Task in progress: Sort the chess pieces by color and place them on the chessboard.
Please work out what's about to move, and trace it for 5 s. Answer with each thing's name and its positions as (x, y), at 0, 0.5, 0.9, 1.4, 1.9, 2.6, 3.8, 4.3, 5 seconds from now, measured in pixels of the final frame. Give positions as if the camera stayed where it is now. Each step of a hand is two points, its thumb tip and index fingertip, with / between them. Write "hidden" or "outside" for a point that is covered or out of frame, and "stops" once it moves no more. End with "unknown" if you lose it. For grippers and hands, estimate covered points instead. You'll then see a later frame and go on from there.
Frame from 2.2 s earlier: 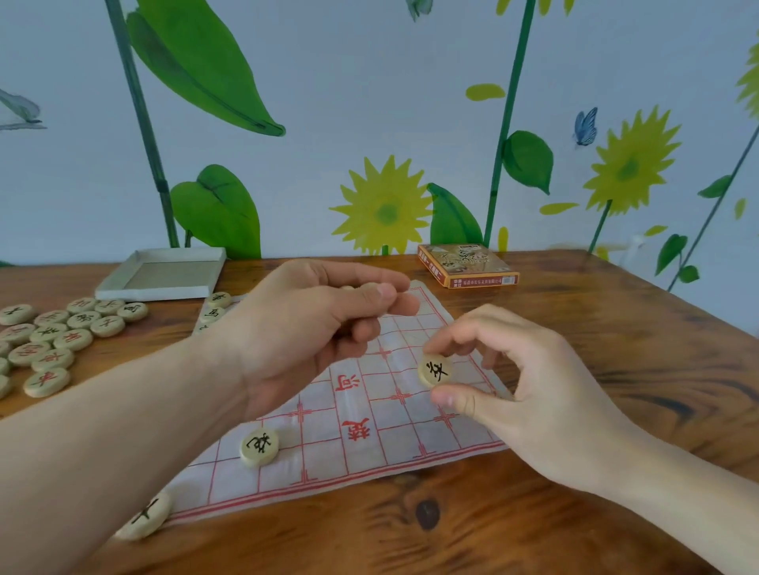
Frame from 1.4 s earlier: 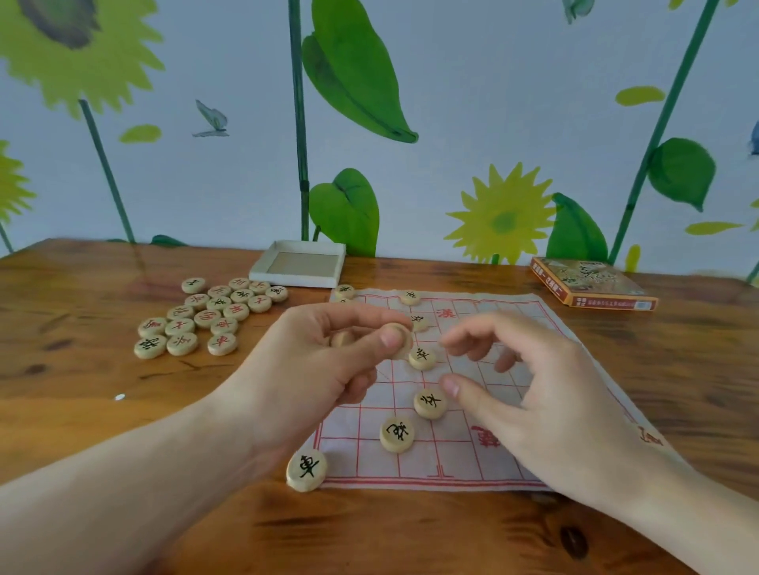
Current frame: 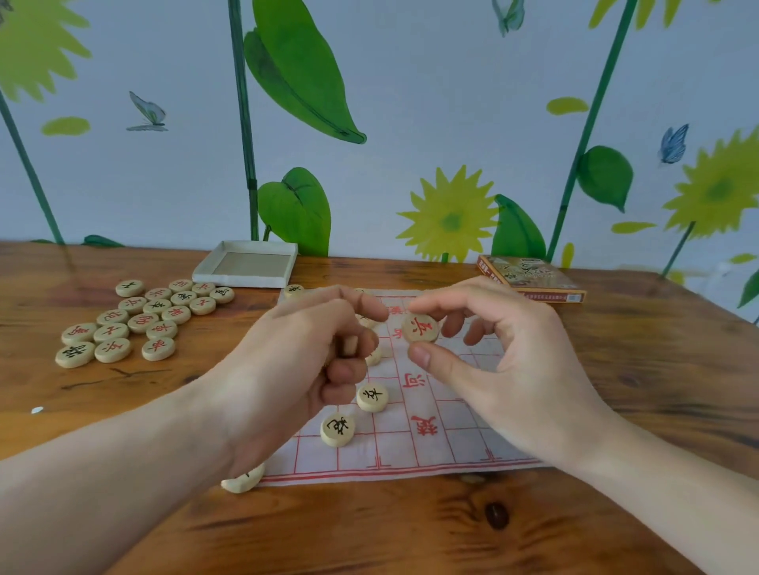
red soldier chess piece: (421, 328) (481, 379) (474, 398) stops
red cannon chess piece: hidden (413, 327) (454, 341) (490, 373) (522, 385) (518, 423) stops
black cannon chess piece: hidden hidden hidden (408, 380) (454, 374) (470, 393) (476, 384) (345, 355) (343, 288)
left hand: (351, 338)/(388, 324) (411, 323)/(447, 319) (444, 320)/(459, 350) (448, 367)/(472, 390) (445, 366)/(493, 379) (469, 401)/(484, 333) (476, 388)/(488, 351) (256, 333)/(294, 325) (254, 293)/(281, 282)
right hand: (409, 352)/(406, 310) (475, 393)/(479, 379) (491, 380)/(483, 331) (482, 396)/(488, 348) (520, 405)/(526, 383) (536, 399)/(524, 382) (477, 417)/(460, 360) (337, 383)/(335, 340) (333, 297)/(336, 288)

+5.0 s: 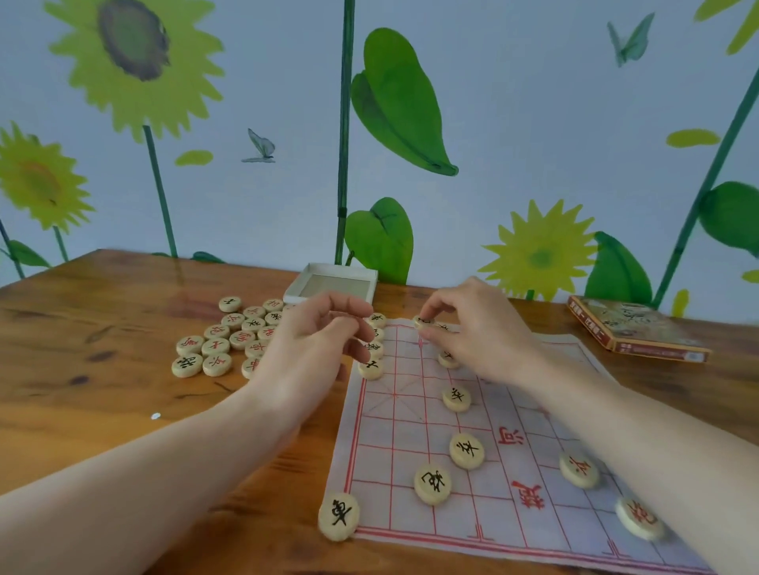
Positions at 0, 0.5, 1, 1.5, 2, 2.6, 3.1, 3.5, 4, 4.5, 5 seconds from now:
black cannon chess piece: (425, 322) (419, 337) stops
left hand: (344, 324)/(371, 315) (262, 288)/(290, 283) (278, 354)/(261, 352) (262, 344)/(262, 338) (272, 348)/(279, 339) (282, 328)/(287, 322) (308, 332)/(312, 324) (318, 317)/(327, 322) (292, 285)/(302, 289) (303, 304)/(301, 294) (309, 312)/(316, 296)
right hand: (414, 331)/(417, 322) (424, 305)/(400, 321) (313, 380)/(306, 390) (316, 397)/(301, 403) (316, 398)/(303, 405) (316, 401)/(310, 407) stops

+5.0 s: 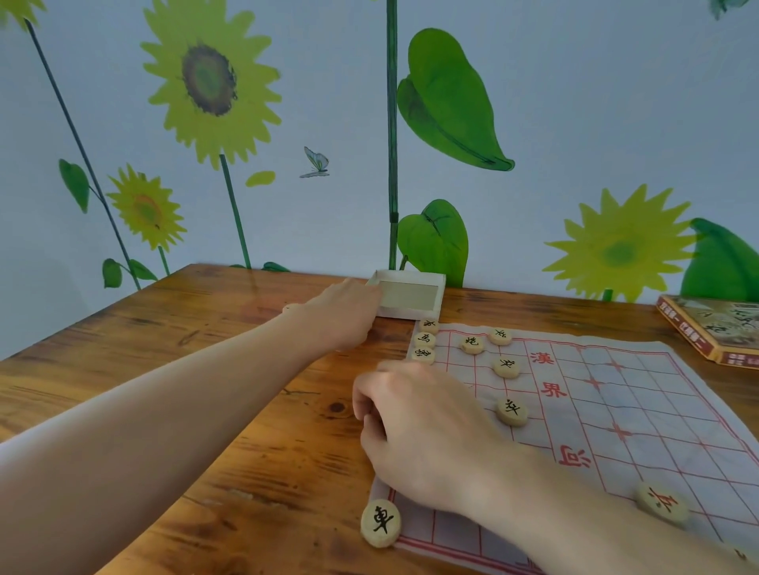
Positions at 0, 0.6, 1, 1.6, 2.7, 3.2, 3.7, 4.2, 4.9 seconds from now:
red advisor chess piece: hidden (354, 321) (354, 321) (354, 321) (354, 321) (354, 321) hidden hidden (508, 341)
handful of wooden chess pieces: hidden hidden hidden hidden (355, 292) (359, 300) (363, 309) (369, 320) (452, 357)
left hand: (361, 318)/(369, 302) (343, 308)/(344, 311) (339, 310)/(344, 307) (367, 306)/(358, 301) (372, 273)/(394, 281) (409, 310)/(402, 310) (411, 326)/(404, 318) (405, 304)/(401, 342) (506, 325)/(497, 368)
right hand: (361, 407)/(357, 415) (358, 404)/(357, 415) (357, 404)/(355, 413) (356, 405)/(355, 409) (353, 409)/(355, 409) (355, 409)/(358, 406) (355, 411)/(353, 402) (383, 341)/(391, 292) (486, 371)/(485, 337)

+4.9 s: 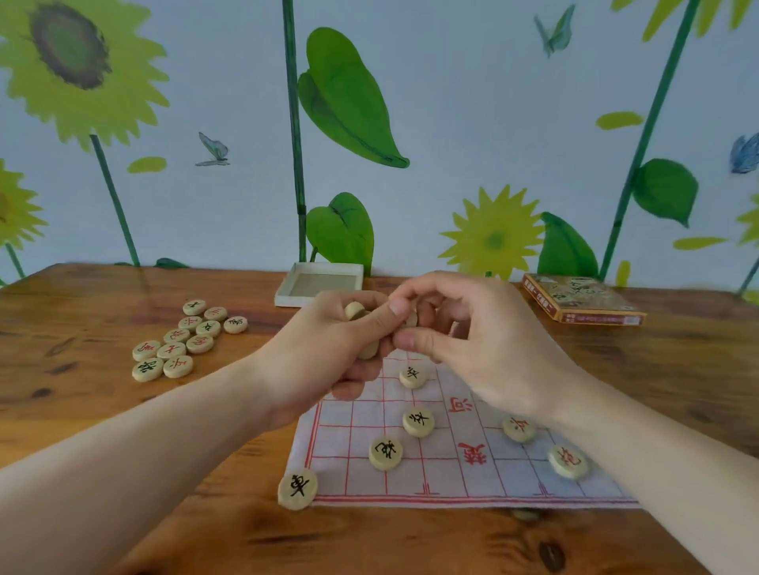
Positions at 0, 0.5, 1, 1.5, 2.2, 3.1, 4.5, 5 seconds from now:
red advisor chess piece: (409, 314) (573, 296) (595, 377) (597, 400) stops
red elephant chess piece: hidden (496, 340) (520, 335) (538, 338) (581, 373) (590, 361) (641, 406) (640, 424)
handful of wooden chess pieces: (362, 331) (453, 356) (469, 368) (474, 371) (500, 400) (482, 387) (469, 362) (477, 364)
left hand: (405, 299)/(399, 337) (491, 331)/(516, 328) (510, 324)/(525, 344) (523, 336)/(555, 355) (563, 384)/(586, 392) (524, 336)/(553, 369) (524, 292)/(539, 329) (527, 310)/(549, 344)
right hand: (392, 340)/(389, 312) (568, 308)/(562, 283) (593, 387)/(592, 378) (626, 385)/(591, 385) (558, 386)/(547, 356) (562, 391)/(584, 324) (609, 417)/(629, 407) (634, 465)/(621, 421)

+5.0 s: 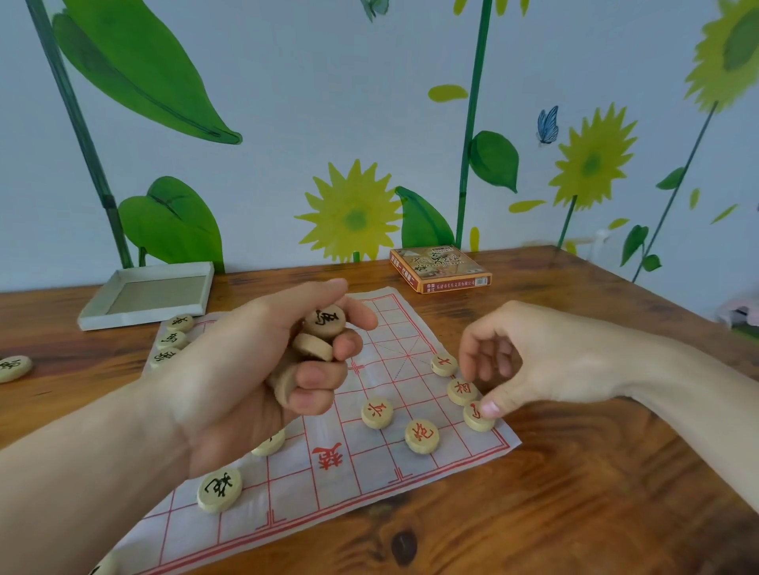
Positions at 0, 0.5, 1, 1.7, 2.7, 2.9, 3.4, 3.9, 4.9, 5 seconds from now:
black horse chess piece: (324, 320) (373, 345) (395, 342) (409, 329) (178, 374) (194, 384) (225, 347) (226, 359) (86, 528) (72, 530)
red soldier chess piece: hidden hidden hidden hidden outside outside outside (35, 391) outside (6, 404)
handful of wooden chess pieces: (301, 362) (327, 395) (325, 396) (294, 358) outside outside outside (17, 446) outside outside
left hand: (350, 291)/(374, 325) (380, 335)/(407, 346) (381, 310)/(372, 368) (325, 278)/(350, 314) (28, 443)/(38, 375) (58, 407)/(47, 361) (48, 423)/(46, 400) (46, 369)/(94, 377) (4, 404)/(43, 397) (14, 408)/(55, 398)
right hand: (472, 420)/(460, 382) (428, 358)/(414, 309) (396, 373)/(384, 323) (410, 355)/(398, 310) (193, 395)/(169, 363) (208, 404)/(184, 371) (239, 367)/(207, 329) (247, 379)/(218, 342) (110, 500)/(82, 525) (140, 466)/(82, 505)

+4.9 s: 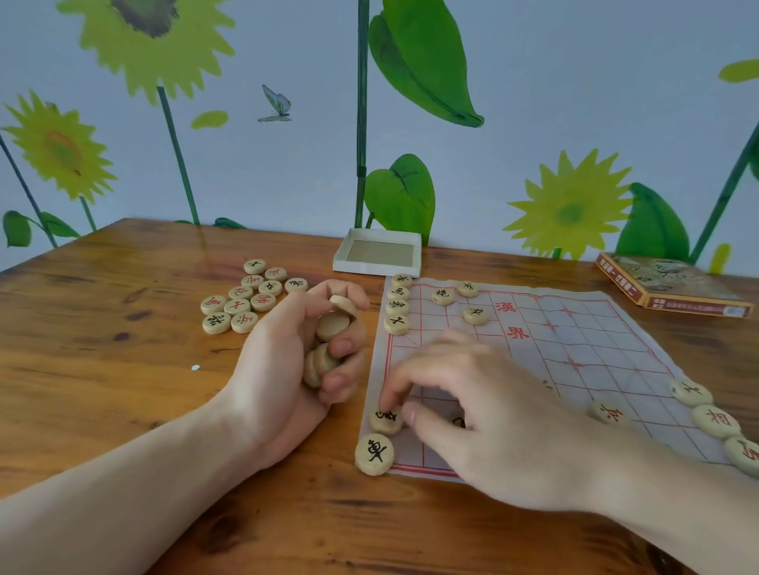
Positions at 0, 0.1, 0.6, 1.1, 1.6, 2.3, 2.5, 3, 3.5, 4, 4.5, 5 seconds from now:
red soldier chess piece: (344, 306) (348, 309) (374, 318) (457, 297) (655, 355) (584, 363) stops
red elephant chess piece: hidden hidden hidden (382, 303) (566, 295) (561, 319) (564, 315) (602, 324) (614, 323) (606, 326) (708, 312) (688, 319)
handful of wooden chess pieces: (324, 352) (326, 352) (346, 345) (366, 338) (535, 333) hidden hidden hidden hidden hidden (524, 344) hidden
left hand: (336, 310)/(365, 312) (338, 315)/(374, 315) (373, 301)/(375, 347) (380, 308)/(389, 287) (569, 271)/(574, 275) (560, 305)/(572, 304) (565, 296)/(569, 288) (585, 297)/(597, 305) (595, 325)/(574, 313) (578, 314)/(577, 325) (542, 335)/(596, 311) (616, 282)/(621, 305)
right hand: (395, 404)/(376, 415) (413, 386)/(377, 400) (372, 343)/(356, 296) (448, 323)/(443, 282) (640, 376)/(649, 348) (611, 338)/(595, 318) (597, 350)/(584, 290) (587, 348)/(583, 301) (591, 347)/(624, 309) (587, 352)/(596, 308) (696, 339)/(714, 300) (678, 335)/(680, 317)

